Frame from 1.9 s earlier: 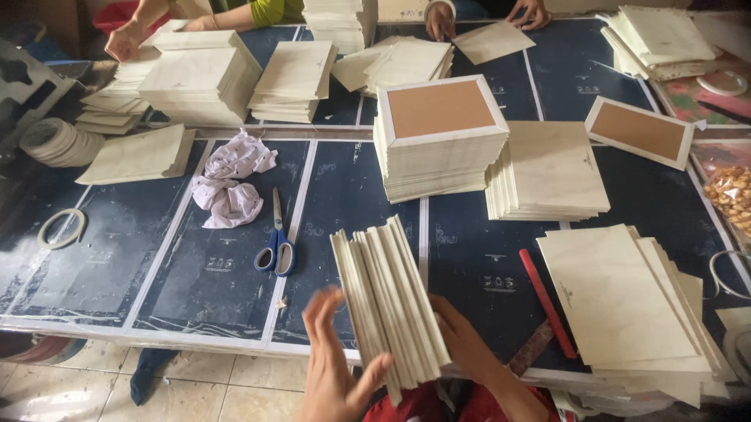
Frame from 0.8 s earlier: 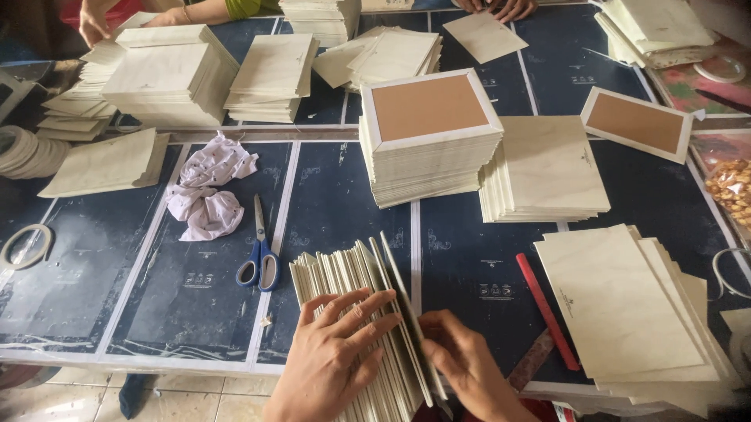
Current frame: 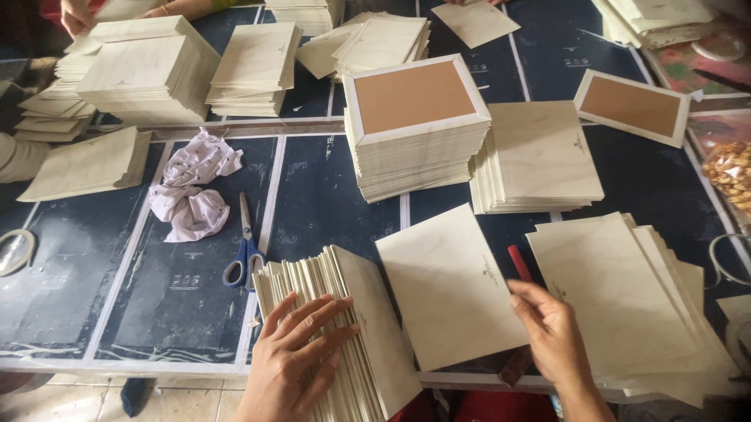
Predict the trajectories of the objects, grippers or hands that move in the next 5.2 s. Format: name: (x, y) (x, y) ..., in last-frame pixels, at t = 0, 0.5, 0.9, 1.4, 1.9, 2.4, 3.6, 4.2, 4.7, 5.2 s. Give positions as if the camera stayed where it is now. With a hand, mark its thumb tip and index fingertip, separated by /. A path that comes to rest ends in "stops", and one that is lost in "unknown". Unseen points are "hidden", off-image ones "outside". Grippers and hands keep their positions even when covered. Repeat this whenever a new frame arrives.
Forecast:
stack of cream covered boards: (334, 328) (334, 329) (332, 332) (343, 342) (378, 333) (374, 370) (332, 351) (316, 351) (316, 358) (321, 356)
cream covered board: hidden hidden hidden hidden hidden hidden hidden (385, 310) (388, 305) (445, 274)
left hand: (333, 351)/(360, 331) (340, 349)/(368, 326) (336, 349)/(371, 325) (302, 330)/(278, 285) (341, 351)/(317, 318) (348, 399)/(344, 333) (296, 385)/(351, 325) (279, 374)/(339, 329) (282, 374)/(349, 335) (285, 380)/(359, 331)
right hand: (511, 299)/(505, 283) (374, 346)/(380, 321) (378, 344)/(385, 318) (341, 342)/(369, 251) (334, 343)/(363, 240) outside/(471, 288) (408, 354)/(381, 355) (407, 332)/(397, 309) (422, 326)/(407, 310) (445, 341)/(444, 299)

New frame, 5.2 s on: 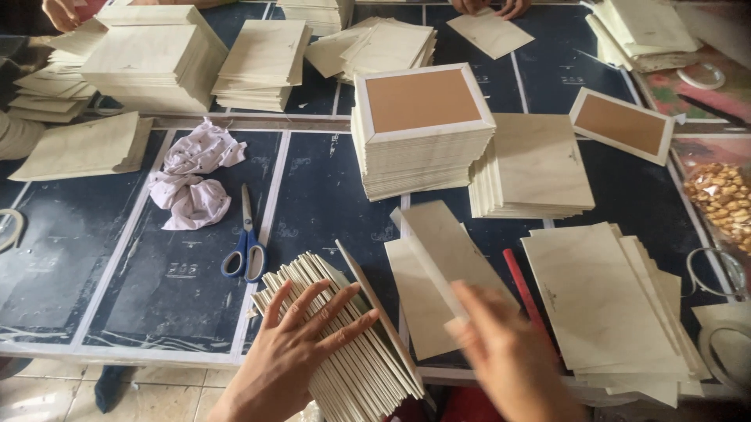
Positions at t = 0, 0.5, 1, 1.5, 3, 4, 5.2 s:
cream covered board: (458, 264) (465, 243) (465, 243) hidden hidden hidden hidden
cream covered board: hidden (434, 290) (546, 268) (487, 281) hidden hidden hidden
cream covered board: hidden hidden hidden hidden (485, 246) (486, 262) hidden
cream covered board: hidden hidden hidden hidden hidden (415, 294) (478, 286)
left hand: (298, 361)/(377, 313) (349, 388)/(366, 299) outside/(364, 311) (292, 365)/(367, 309) (361, 421)/(373, 306) (298, 366)/(369, 313) (298, 368)/(370, 315)
right hand: (457, 326)/(456, 286) (493, 298)/(483, 283) (645, 240)/(663, 253) (386, 297)/(384, 280) (498, 303)/(491, 269) (461, 308)/(449, 299) (470, 231)/(488, 214)

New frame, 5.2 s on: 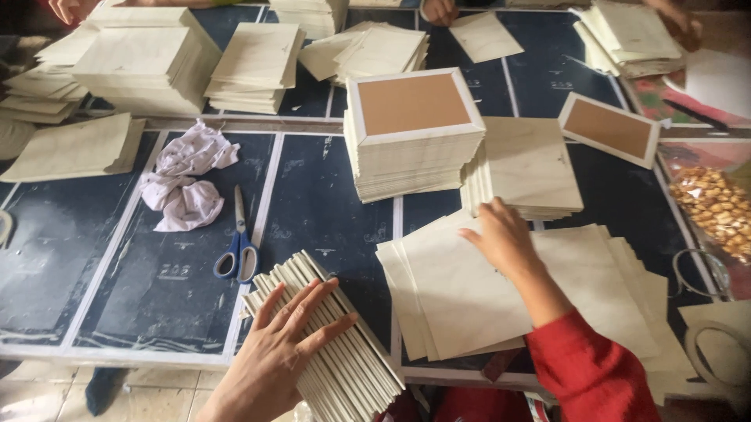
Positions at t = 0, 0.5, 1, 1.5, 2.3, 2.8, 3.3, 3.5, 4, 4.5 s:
cream covered board: (467, 287) (449, 298) (457, 268) (457, 268) hidden hidden hidden hidden hidden hidden
cream covered board: hidden hidden (369, 308) (402, 295) (434, 270) (434, 270) hidden hidden hidden hidden
cream covered board: hidden hidden hidden hidden (365, 323) (399, 300) (457, 270) (514, 293) (465, 283) (465, 283)
cream covered board: hidden hidden hidden hidden hidden hidden hidden hidden (356, 320) (380, 304)
left hand: (287, 369)/(358, 315) (307, 396)/(348, 318) (298, 385)/(347, 316) (287, 368)/(353, 309) (302, 371)/(362, 307) (287, 371)/(357, 310) (279, 371)/(353, 313) (292, 388)/(351, 315) (279, 372)/(354, 313) (292, 362)/(354, 313)
right hand: (460, 233)/(478, 216) (451, 263)/(464, 251) (377, 340)/(371, 310) (425, 298)/(395, 295) (372, 337)/(368, 326) (442, 298)/(430, 295) (524, 276)/(529, 265) (557, 248)/(575, 239) (380, 332)/(360, 327) (394, 314)/(387, 308)

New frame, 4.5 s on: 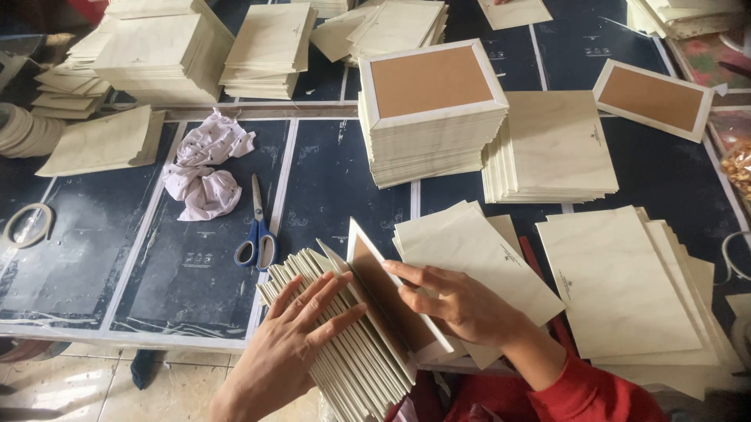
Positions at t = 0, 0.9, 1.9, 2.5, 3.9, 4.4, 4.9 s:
stack of cream covered boards: (337, 334) (340, 320) (338, 330) (332, 344) (334, 317) stops
cream covered board: (397, 293) (483, 269) hidden hidden hidden hidden hidden
cream covered board: hidden hidden (420, 286) (530, 292) hidden hidden hidden
left hand: (308, 351)/(368, 305) (365, 403)/(374, 299) (321, 355)/(349, 304) (313, 371)/(346, 306) (353, 397)/(354, 295) (355, 390)/(354, 297) (349, 395)/(352, 297)
right hand: (409, 305)/(402, 299) (552, 369)/(553, 370) (464, 314)/(453, 303) (483, 232)/(499, 210) (532, 290)/(532, 279) (513, 336)/(530, 286) (481, 262)/(496, 234)

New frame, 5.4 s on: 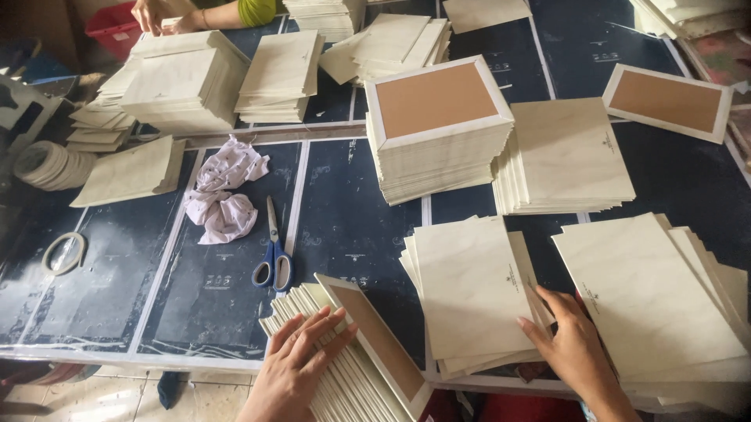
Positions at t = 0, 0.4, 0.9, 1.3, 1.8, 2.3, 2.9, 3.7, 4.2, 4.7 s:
cream covered board: hidden (398, 326) (434, 307) (472, 295) (472, 295) (472, 295) hidden hidden hidden hidden
cream covered board: hidden hidden hidden hidden (406, 318) (495, 330) (492, 293) hidden hidden hidden
cream covered board: hidden hidden hidden hidden hidden hidden (385, 323) (548, 302) (506, 288) (506, 288)
cream covered board: hidden hidden hidden hidden hidden hidden hidden hidden (378, 339) (420, 314)
left hand: outside/(356, 325) (332, 371)/(366, 317) (344, 387)/(353, 330) (367, 408)/(370, 324) (325, 383)/(371, 322) (332, 389)/(371, 324) (315, 377)/(370, 332) (338, 391)/(358, 337) (319, 379)/(364, 333) (321, 378)/(360, 339)
right hand: (522, 321)/(538, 286) (450, 392)/(420, 335) (500, 329)/(496, 329) (509, 331)/(510, 307) (439, 344)/(426, 342) (559, 314)/(533, 311) (412, 373)/(401, 326) (518, 231)/(529, 197) (397, 347)/(368, 343) (439, 310)/(454, 316)

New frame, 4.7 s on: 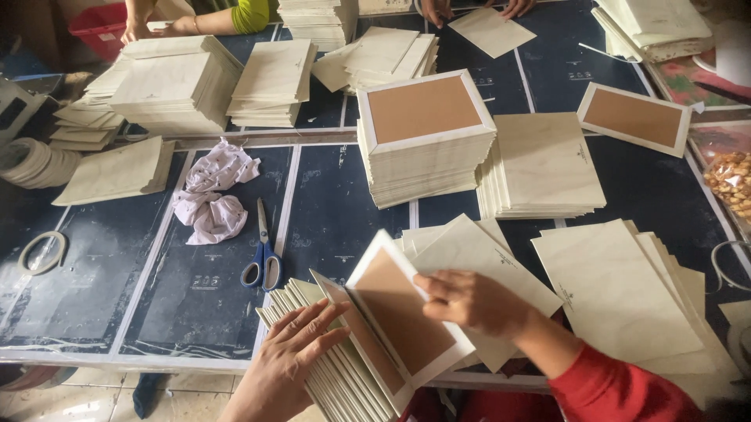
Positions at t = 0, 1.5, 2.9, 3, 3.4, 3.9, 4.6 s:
stack of cream covered boards: (334, 352) (334, 391) (339, 340) (339, 344) (332, 344) (339, 336) (343, 332)
cream covered board: hidden hidden (367, 321) (391, 300) (467, 290) (494, 288) (478, 284)
left hand: (311, 372)/(351, 332) (319, 395)/(327, 362) (349, 358)/(344, 317) (343, 361)/(334, 326) (335, 369)/(333, 327) (339, 371)/(340, 318) (348, 372)/(344, 314)
right hand: (426, 306)/(440, 311) (633, 321)/(635, 311) (388, 328)/(362, 320) (397, 312)/(390, 307) (529, 274)/(513, 266) (557, 295)/(561, 275) (519, 341)/(525, 278)

